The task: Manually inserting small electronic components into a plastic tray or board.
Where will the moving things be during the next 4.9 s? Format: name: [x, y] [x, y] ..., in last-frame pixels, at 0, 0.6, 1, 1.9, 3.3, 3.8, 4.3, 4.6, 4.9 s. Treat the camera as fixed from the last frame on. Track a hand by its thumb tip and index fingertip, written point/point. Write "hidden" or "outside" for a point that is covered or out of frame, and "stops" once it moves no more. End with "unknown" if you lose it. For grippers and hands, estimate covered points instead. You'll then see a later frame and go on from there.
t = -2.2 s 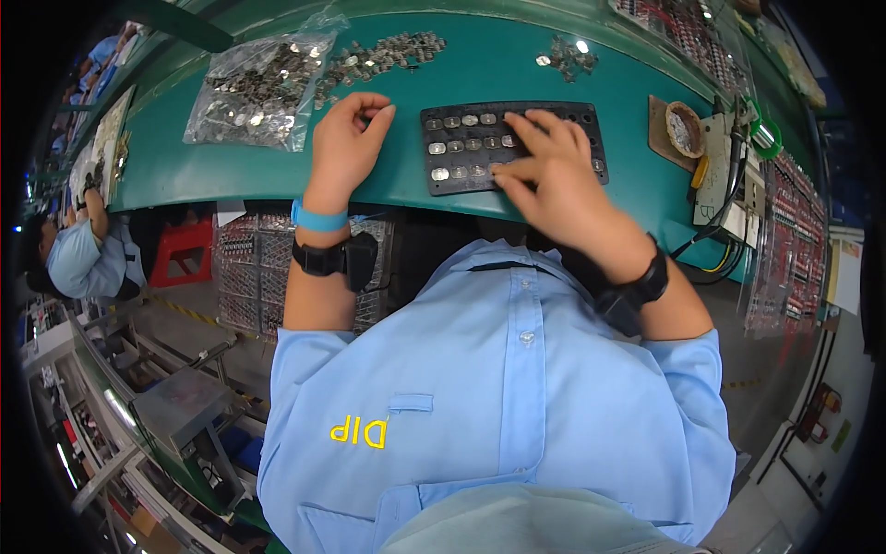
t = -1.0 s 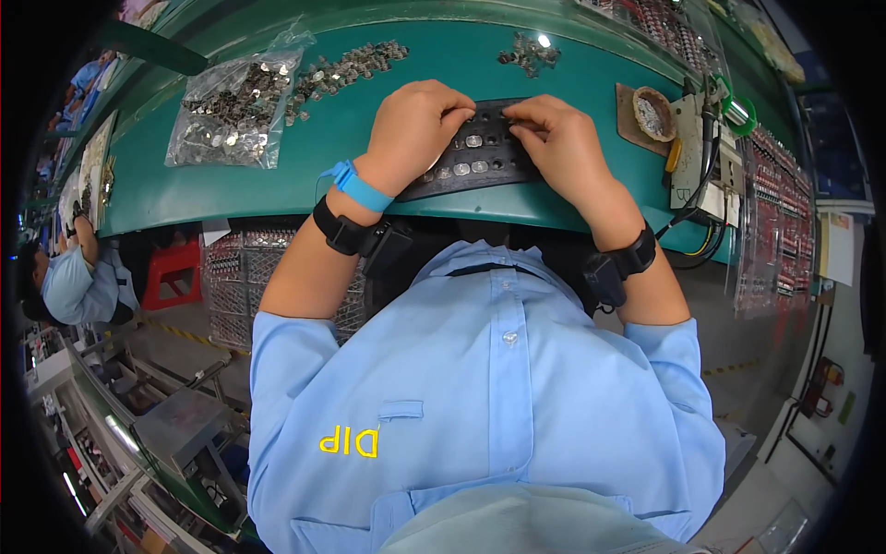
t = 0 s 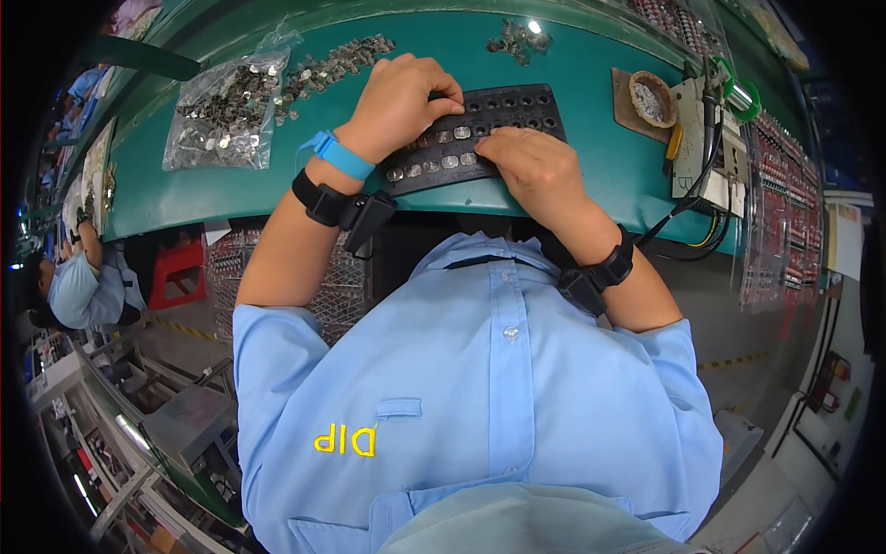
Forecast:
left hand: [456, 107]/[451, 100] [396, 95]/[397, 85] [345, 138]/[343, 130] [333, 109]/[323, 100] [393, 106]/[403, 96] [441, 100]/[443, 92] [421, 112]/[423, 105] [409, 113]/[412, 106] [412, 119]/[415, 112]
right hand: [498, 154]/[486, 147] [502, 162]/[500, 148] [501, 168]/[490, 154] [360, 71]/[360, 60] [496, 120]/[488, 111] [498, 151]/[475, 133] [491, 126]/[487, 118] stops

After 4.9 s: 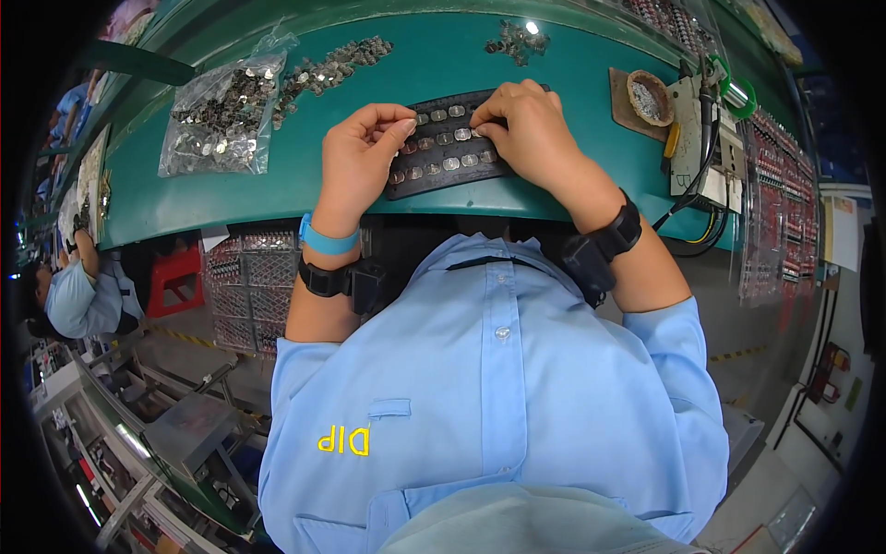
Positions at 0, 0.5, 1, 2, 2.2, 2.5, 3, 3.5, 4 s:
left hand: [411, 121]/[413, 114] [410, 116]/[411, 110] [463, 96]/[458, 91] [404, 90]/[393, 77] [336, 129]/[328, 120] [293, 130]/[288, 125] [307, 128]/[301, 132] [357, 154]/[359, 147] [428, 135]/[430, 123]
right hand: [486, 126]/[480, 120] [497, 147]/[467, 135] [522, 129]/[483, 120] [501, 124]/[470, 104] [489, 122]/[455, 108] [423, 96]/[396, 85] [320, 89]/[327, 80] [439, 95]/[439, 88] [519, 172]/[509, 157]

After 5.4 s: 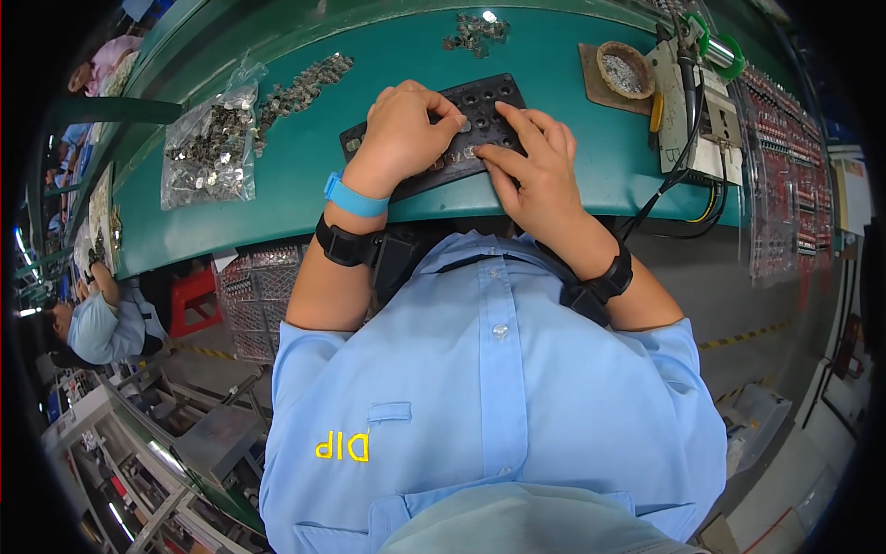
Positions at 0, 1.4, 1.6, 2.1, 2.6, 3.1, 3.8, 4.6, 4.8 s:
small silver metal component: hidden hidden hidden hidden hidden [327, 100] [451, 104] stops
left hand: [459, 123]/[449, 119] [266, 138]/[258, 136] [278, 133]/[268, 135] [286, 154]/[278, 151] [278, 159]/[273, 157] [309, 165]/[306, 158] [310, 170]/[306, 164] [361, 192]/[370, 182] [324, 206]/[334, 193]
right hand: [495, 165]/[482, 151] [384, 126]/[380, 106] [318, 121]/[314, 110] [299, 106]/[286, 99] [278, 115]/[276, 112] [337, 99]/[334, 94] [462, 98]/[464, 94] [404, 107]/[399, 93] [306, 155]/[302, 147]

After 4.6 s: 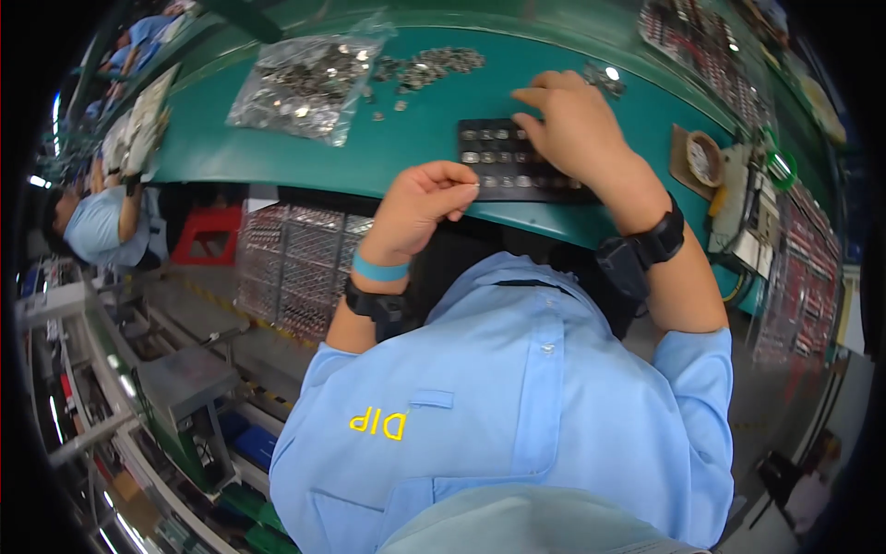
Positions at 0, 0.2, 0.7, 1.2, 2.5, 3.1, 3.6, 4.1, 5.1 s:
small silver metal component: hidden hidden [373, 189] hidden [584, 159] stops
left hand: [462, 182]/[471, 176] [420, 181]/[432, 173] [363, 191]/[370, 172] [523, 128]/[539, 127] [528, 124]/[518, 101] [371, 157]/[367, 147] [406, 114]/[396, 105] [401, 142]/[394, 135] [484, 166]/[496, 158]
right hand: [520, 121]/[518, 108] [406, 129]/[402, 120] [470, 122]/[466, 113] [590, 205]/[582, 185] [593, 215]/[590, 194] [586, 204]/[589, 189] [480, 117]/[476, 104] [395, 91]/[400, 85] [599, 178]/[603, 173]

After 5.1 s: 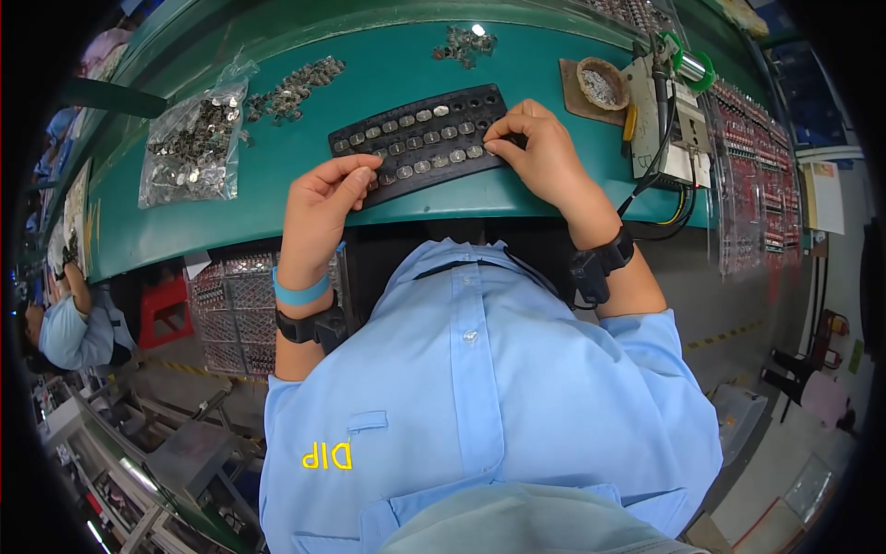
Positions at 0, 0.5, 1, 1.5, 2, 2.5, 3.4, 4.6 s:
small silver metal component: hidden hidden hidden hidden hidden hidden [277, 121] [459, 101]
left hand: [363, 172]/[374, 159] [402, 132]/[418, 133] [474, 106]/[475, 110] [476, 121]/[466, 122] [474, 120]/[466, 102] [280, 123]/[270, 106] [275, 126]/[267, 125] [459, 95]/[444, 93]
right hand: [492, 141]/[495, 135] [495, 157]/[496, 147] [493, 168]/[487, 147] [492, 174]/[490, 150] [494, 172]/[491, 149] [491, 147]/[483, 121] [296, 117]/[299, 110] [495, 113]/[499, 101]

